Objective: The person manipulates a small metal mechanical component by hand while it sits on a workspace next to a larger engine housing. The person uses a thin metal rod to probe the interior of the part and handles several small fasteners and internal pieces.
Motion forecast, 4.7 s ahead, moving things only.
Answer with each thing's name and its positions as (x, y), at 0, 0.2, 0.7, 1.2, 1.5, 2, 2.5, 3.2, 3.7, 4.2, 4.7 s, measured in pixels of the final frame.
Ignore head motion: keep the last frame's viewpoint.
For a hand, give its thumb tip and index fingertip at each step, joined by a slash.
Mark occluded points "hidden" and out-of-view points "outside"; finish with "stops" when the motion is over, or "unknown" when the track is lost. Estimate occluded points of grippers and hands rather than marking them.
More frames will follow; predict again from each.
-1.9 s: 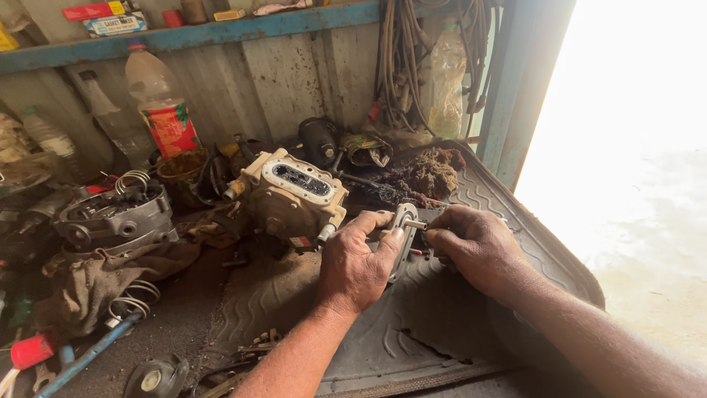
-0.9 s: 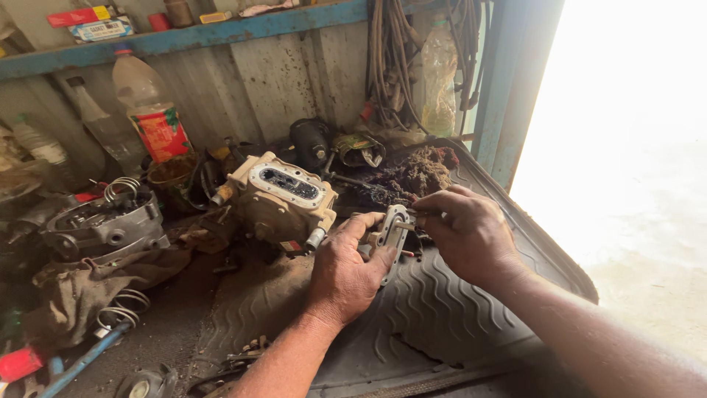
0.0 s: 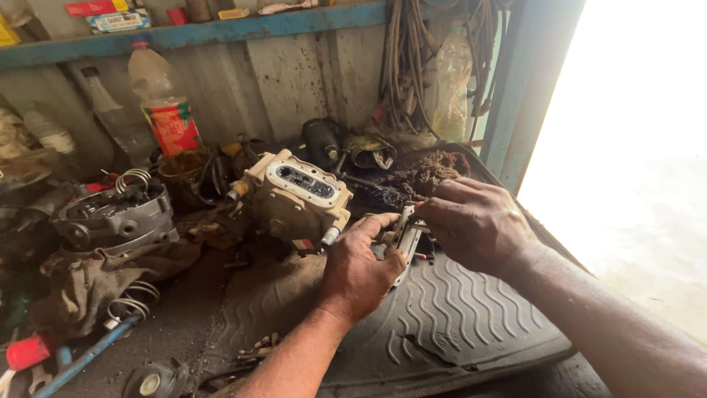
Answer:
long thin flat metal blade: (439, 220) (439, 220) (439, 220) (439, 220) (439, 220) (432, 225) (459, 186) (507, 116) (549, 113) (533, 144) (497, 167)
small folded piece of sandpaper: (418, 210) (424, 211) (425, 220) (426, 217) (470, 194) (454, 270) stops
right hand: (422, 218)/(421, 217) (428, 221)/(425, 217) (430, 216)/(424, 212) (438, 216)/(430, 215) (467, 188)/(467, 181) (441, 228)/(440, 221) (485, 202)/(469, 202) (442, 215)/(445, 200) (441, 188)/(439, 183) (443, 188)/(450, 186) (436, 194)/(441, 190)

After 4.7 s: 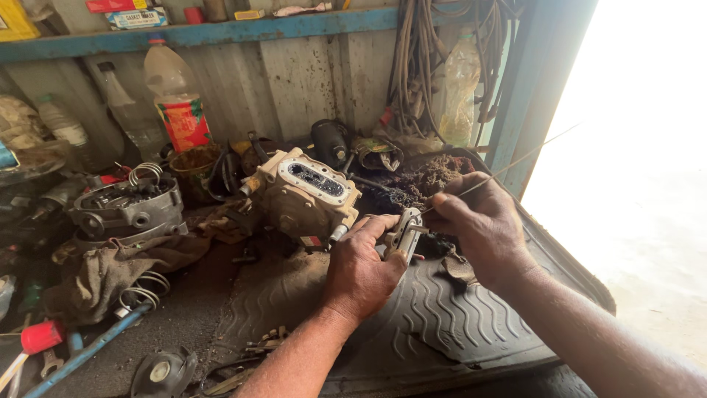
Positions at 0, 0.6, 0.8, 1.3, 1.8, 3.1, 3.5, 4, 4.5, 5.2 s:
long thin flat metal blade: (506, 168) (545, 133) (559, 120) (551, 136) (557, 124) (557, 120) (554, 127) (499, 164) (546, 143) (545, 125)
right hand: (443, 193)/(448, 189) (432, 199)/(440, 196) (423, 222)/(430, 213) (434, 203)/(446, 201) (433, 202)/(447, 204) (434, 197)/(447, 205) (429, 200)/(440, 204) (423, 204)/(437, 206) (419, 208)/(429, 204) (425, 200)/(438, 200)

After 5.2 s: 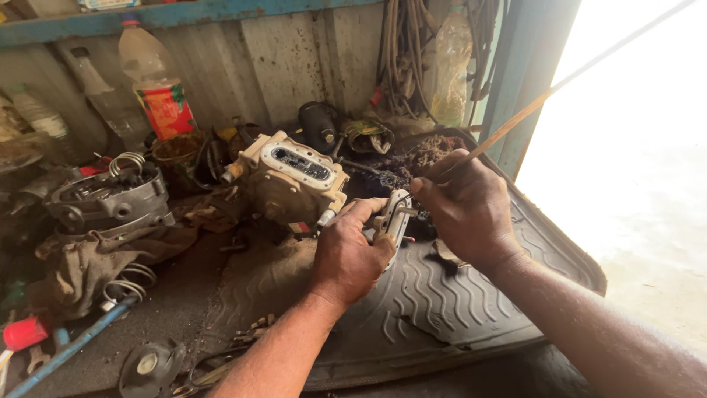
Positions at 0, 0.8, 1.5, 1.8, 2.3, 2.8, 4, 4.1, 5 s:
long thin flat metal blade: (541, 99) (529, 139) (498, 135) (487, 133) (548, 97) (550, 97) (540, 87) (539, 85) (540, 117)
right hand: (418, 182)/(431, 182) (402, 202)/(410, 200) (423, 176)/(434, 176) (414, 184)/(426, 181) (408, 199)/(420, 190) (416, 194)/(423, 185) (409, 197)/(420, 190) (411, 198)/(422, 188) (435, 173)/(439, 175)

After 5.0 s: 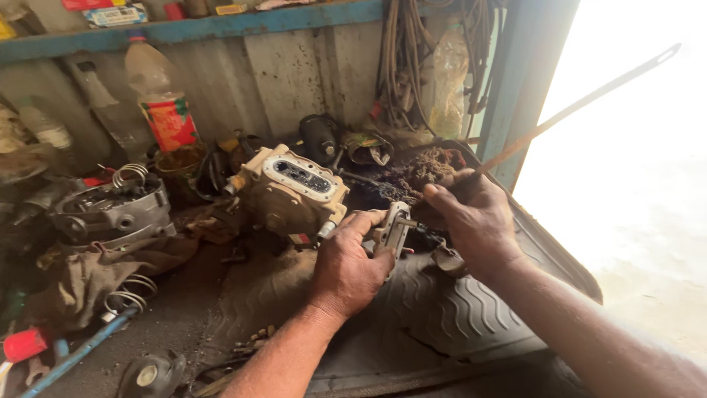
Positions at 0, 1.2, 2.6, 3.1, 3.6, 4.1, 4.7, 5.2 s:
oval metal cover plate with pins: (395, 232) (399, 235) (396, 233) (395, 233) (389, 246) (391, 231) stops
long thin flat metal blade: (536, 132) (524, 151) (517, 163) (496, 150) (416, 192) (559, 160) (471, 277) (451, 310)
left hand: (390, 245)/(387, 217) (389, 245)/(387, 214) (388, 245)/(385, 215) (388, 247)/(385, 215) (387, 249)/(384, 216) (390, 254)/(383, 212) (399, 264)/(389, 206) (401, 261)/(381, 204)
right hand: (433, 186)/(438, 188) (437, 187)/(445, 186) (439, 188)/(444, 188) (431, 181)/(432, 180) (392, 219)/(399, 211) (463, 181)/(465, 178) (449, 207)/(456, 169) (412, 243)/(413, 201)

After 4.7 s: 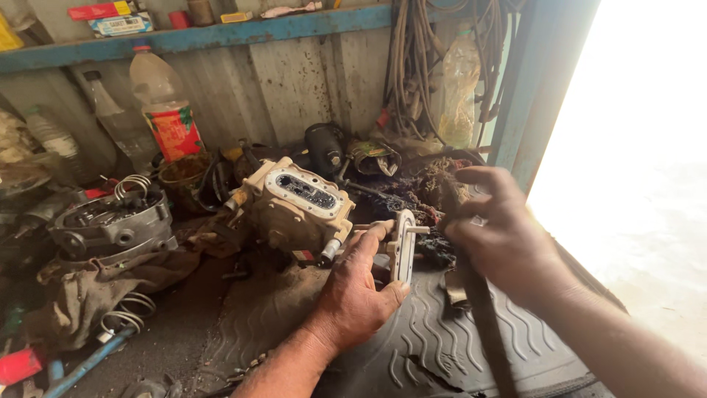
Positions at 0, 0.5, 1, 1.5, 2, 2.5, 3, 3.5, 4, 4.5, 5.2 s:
long thin flat metal blade: (481, 298) (460, 337) (410, 324) (409, 317) (419, 322) (409, 324) (414, 321) (450, 273) (451, 175) (565, 161) (530, 193)
left hand: (403, 285)/(392, 223) (406, 282)/(385, 220) (400, 278)/(383, 217) (402, 290)/(391, 221) (407, 288)/(395, 220) (407, 292)/(395, 224) (414, 289)/(392, 217) (393, 283)/(383, 219) (401, 272)/(387, 234) (399, 273)/(387, 238) (401, 280)/(385, 242)
right hand: (456, 225)/(463, 184) (417, 264)/(419, 218) (406, 282)/(411, 233) (406, 247)/(414, 210) (413, 264)/(416, 227) (412, 251)/(414, 216) (413, 262)/(410, 224) (499, 177)/(506, 156) (422, 247)/(420, 239) (470, 207)/(471, 189) (467, 193)/(455, 194)

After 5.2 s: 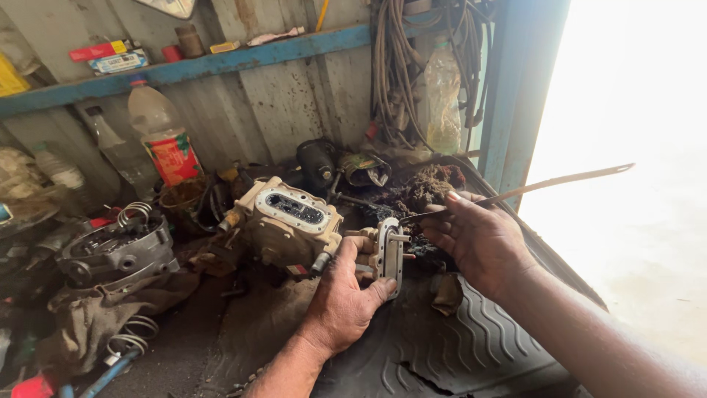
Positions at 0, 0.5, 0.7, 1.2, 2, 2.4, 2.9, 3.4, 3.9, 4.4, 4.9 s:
long thin flat metal blade: (516, 192) (508, 197) (505, 198) (476, 202) (485, 199) (464, 179) (404, 90) (480, 141) (473, 135) (467, 128) (506, 106)
left hand: (397, 284)/(380, 248) (397, 282)/(381, 241) (398, 283)/(382, 242) (395, 279)/(374, 222) (395, 281)/(379, 223) (402, 280)/(382, 220) (398, 277)/(387, 225) (397, 281)/(380, 219) (395, 282)/(382, 221) (395, 282)/(381, 215) (394, 282)/(375, 216)
right hand: (456, 196)/(445, 198) (447, 198)/(434, 203) (447, 197)/(435, 205) (433, 200)/(430, 205) (436, 200)/(425, 204) (419, 190)/(427, 179) (374, 211)/(385, 203) (422, 180)/(423, 183) (389, 204)/(400, 202) (410, 182)/(417, 185) (417, 168)/(421, 167)

